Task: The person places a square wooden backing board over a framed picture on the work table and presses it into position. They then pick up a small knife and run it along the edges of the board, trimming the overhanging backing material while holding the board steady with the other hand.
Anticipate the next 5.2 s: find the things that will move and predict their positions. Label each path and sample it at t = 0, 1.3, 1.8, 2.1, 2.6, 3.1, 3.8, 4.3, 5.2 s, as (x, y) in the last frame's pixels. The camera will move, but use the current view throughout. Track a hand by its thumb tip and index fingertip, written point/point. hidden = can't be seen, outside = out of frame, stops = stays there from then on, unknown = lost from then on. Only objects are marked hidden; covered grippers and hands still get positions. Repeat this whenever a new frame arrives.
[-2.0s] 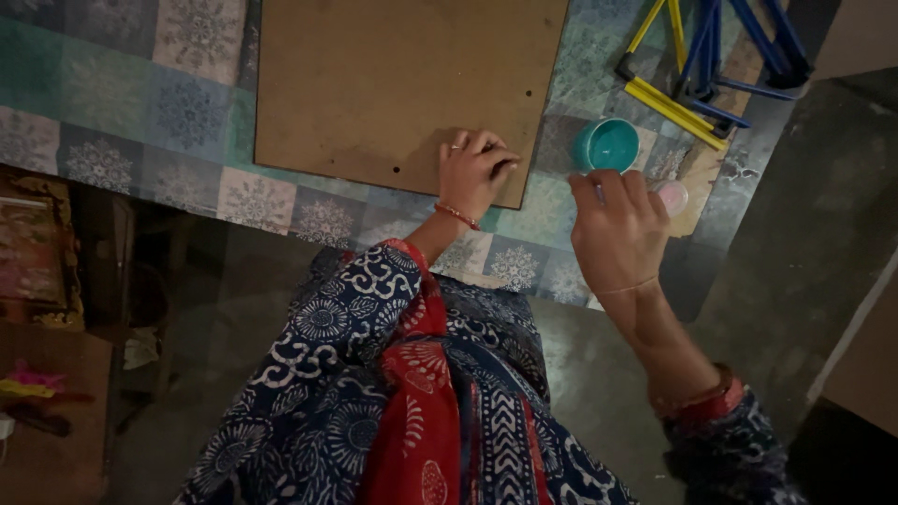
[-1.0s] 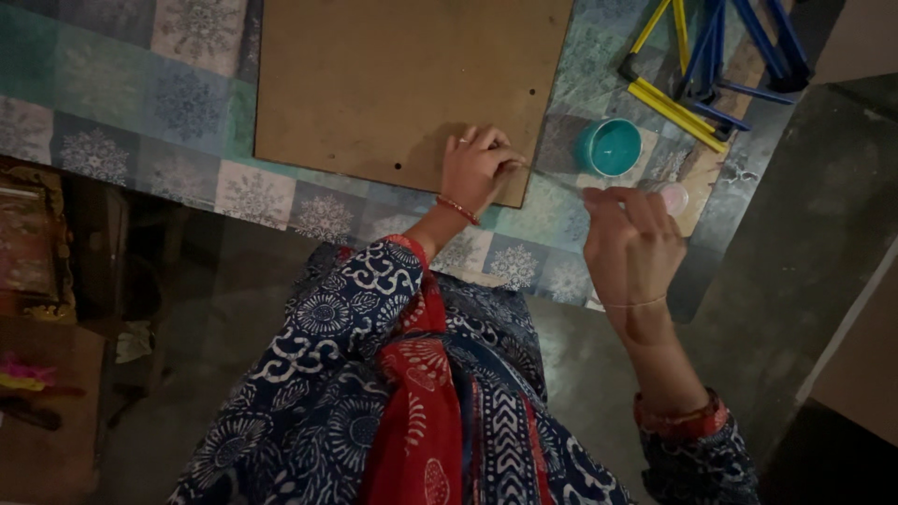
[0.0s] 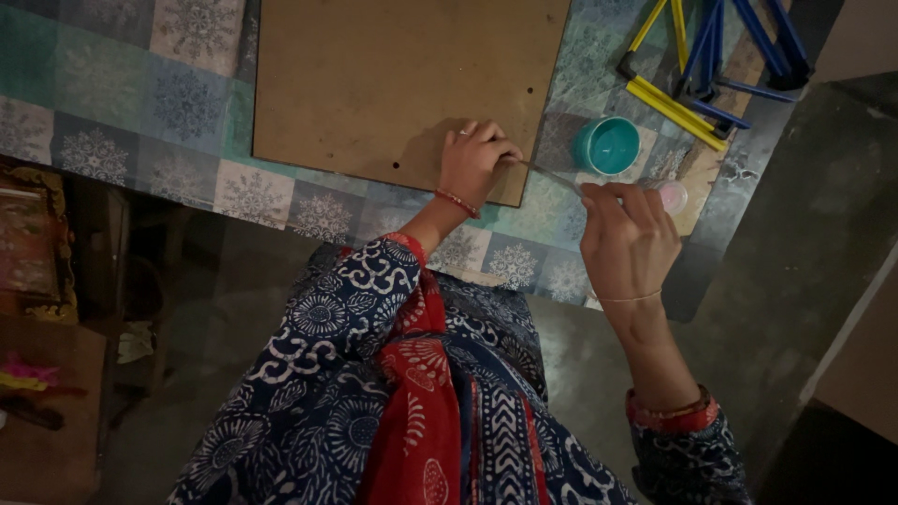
small knife with light blue handle: (572, 185) (568, 184) (568, 186) (569, 185) (568, 184) (568, 187) (560, 182) (555, 169) (548, 165)
right hand: (589, 201)/(586, 187) (586, 197)/(579, 187) (585, 200)/(579, 188) (585, 198)/(578, 188) (582, 199)/(578, 187) (587, 201)/(581, 188) (581, 192)/(571, 185) (574, 191)/(569, 174) (574, 168)/(572, 164)

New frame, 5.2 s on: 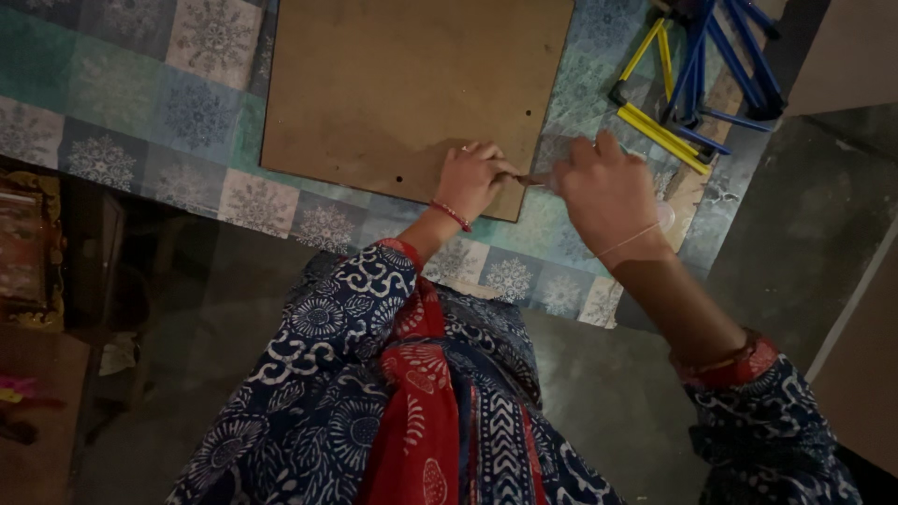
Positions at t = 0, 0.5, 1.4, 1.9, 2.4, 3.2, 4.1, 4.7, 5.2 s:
left hand: (509, 181)/(513, 177) (511, 182)/(512, 177) (512, 180)/(510, 178) (513, 180)/(510, 177) (512, 182)/(510, 179) (527, 186)/(525, 179) (507, 182)/(523, 158) (509, 222)/(515, 170) (508, 223)/(515, 167)
right hand: (574, 184)/(573, 180) (558, 189)/(575, 189) (568, 201)/(582, 206) (565, 199)/(581, 208) (572, 211)/(571, 207) (557, 201)/(567, 165) (586, 181)/(585, 173) (572, 197)/(572, 179) (581, 197)/(574, 166)

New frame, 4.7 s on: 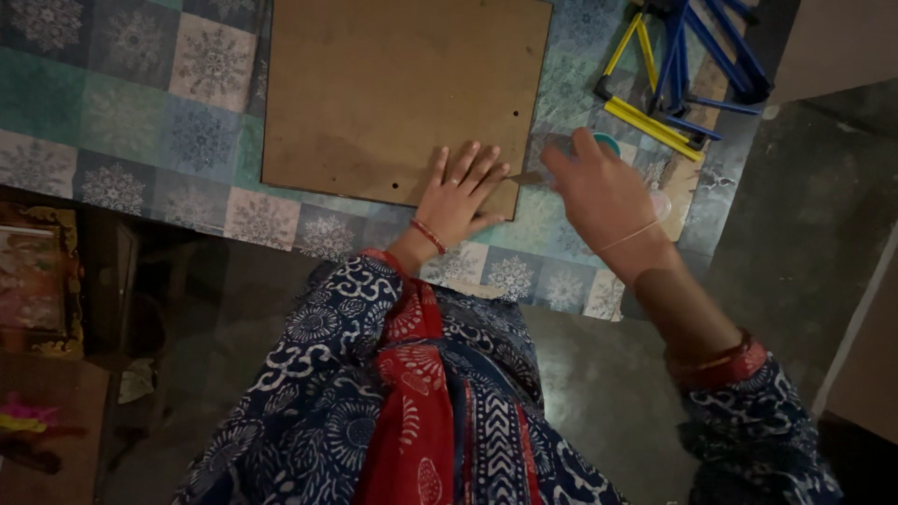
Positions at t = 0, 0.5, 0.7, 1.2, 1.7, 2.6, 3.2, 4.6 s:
small knife with light blue handle: (546, 178) (544, 174) (541, 179) (527, 179) (526, 175) (530, 176) (523, 175) (512, 171)
right hand: (557, 183)/(555, 166) (566, 184)/(557, 154) (568, 176)/(556, 164) (559, 195)/(533, 178) (556, 184)/(558, 179) (523, 174)/(558, 169) (553, 188)/(554, 185) (548, 177)/(525, 164)

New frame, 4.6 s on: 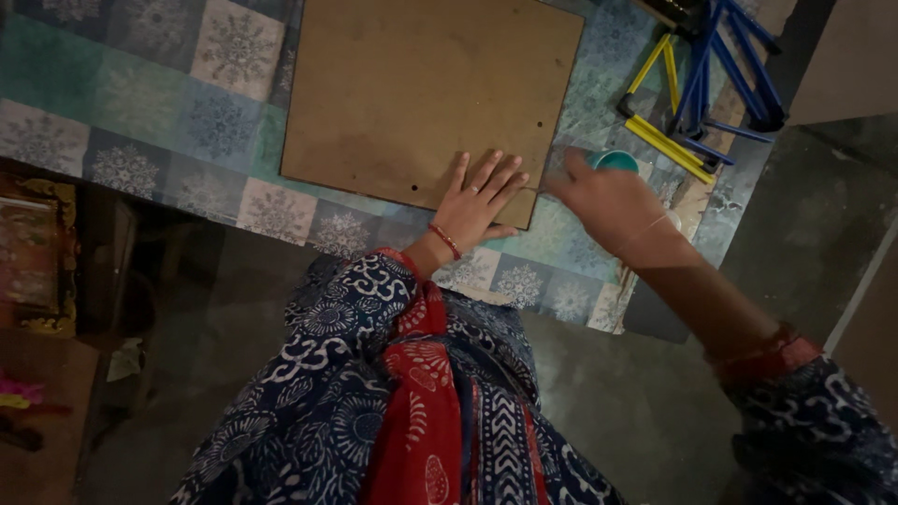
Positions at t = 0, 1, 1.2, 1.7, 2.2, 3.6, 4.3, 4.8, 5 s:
small knife with light blue handle: (544, 189) (562, 186) (560, 190) (583, 183) (587, 180) (584, 186) (659, 43) (640, 29) (638, 35)
left hand: (515, 233)/(525, 175) (514, 234)/(524, 175) (530, 219)/(532, 172) (554, 192)/(551, 189) (558, 197)/(563, 189) (554, 194)/(560, 182) (551, 75)/(559, 33) stops
right hand: (580, 198)/(558, 184) (577, 198)/(580, 194) (570, 194)/(587, 198) (572, 199)/(585, 169) (594, 179)/(596, 171) (567, 184)/(580, 177) (645, 34)/(657, 26) (626, 20)/(636, 14) (624, 25)/(634, 17)

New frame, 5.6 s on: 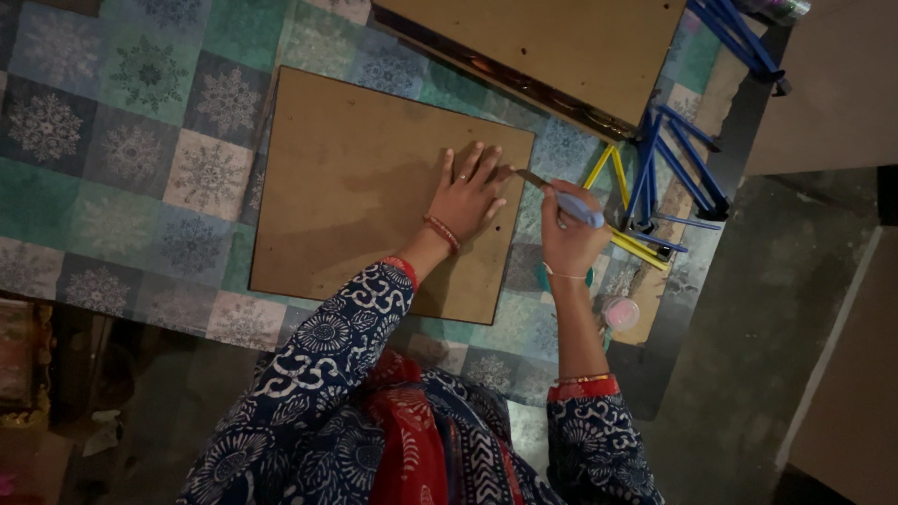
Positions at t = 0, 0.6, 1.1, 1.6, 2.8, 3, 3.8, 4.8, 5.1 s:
small knife with light blue handle: (560, 198) (558, 198) (554, 199) (553, 200) (562, 188) (562, 188) (581, 197) stops
left hand: (502, 202)/(509, 167) (501, 198)/(507, 165) (500, 198)/(507, 164) (500, 198)/(507, 164) (494, 179)/(505, 164) (496, 179)/(504, 165) (516, 171)/(519, 161) stops
right hand: (550, 189)/(555, 182) (548, 190)/(551, 182) (542, 193)/(549, 186) (543, 193)/(548, 186) (551, 179)/(556, 175) (551, 180)/(557, 175) (569, 187)/(578, 181) (548, 174)/(552, 167) (553, 176)/(555, 172)

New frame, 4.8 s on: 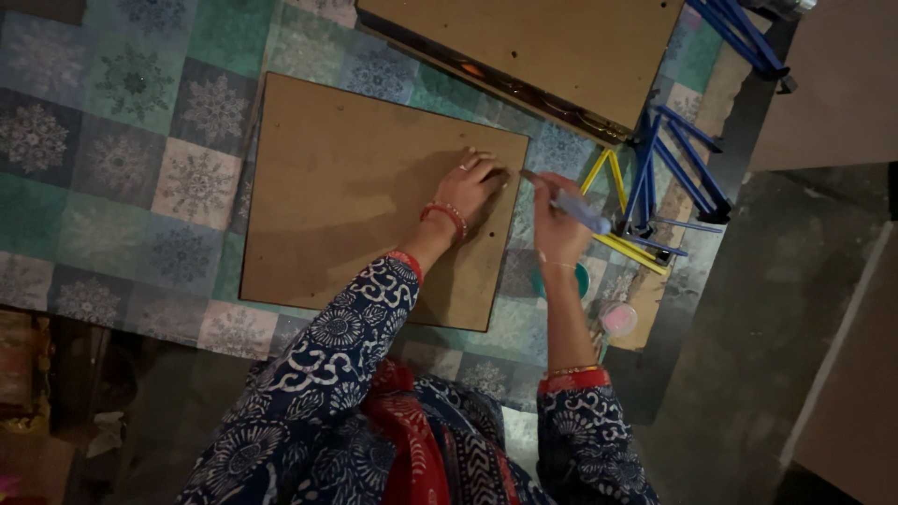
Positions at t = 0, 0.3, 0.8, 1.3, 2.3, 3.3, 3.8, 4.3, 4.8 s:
small knife with light blue handle: (565, 201) (571, 204) (566, 203) (559, 201) (559, 173) (575, 140) (573, 140) stops
left hand: (501, 186)/(511, 174) (502, 183)/(509, 173) (506, 177)/(509, 171) (504, 177)/(507, 171) (560, 192)/(561, 167) (571, 156)/(590, 125) (569, 158)/(580, 129) (564, 137)/(581, 110) (562, 150)/(587, 115)
right hand: (539, 183)/(543, 176) (544, 186)/(547, 181) (540, 188)/(545, 182) (535, 186)/(540, 179) (528, 179)/(533, 169) (528, 171)/(536, 162) (530, 172)/(536, 167) (517, 170)/(526, 150) (525, 163)/(537, 155)

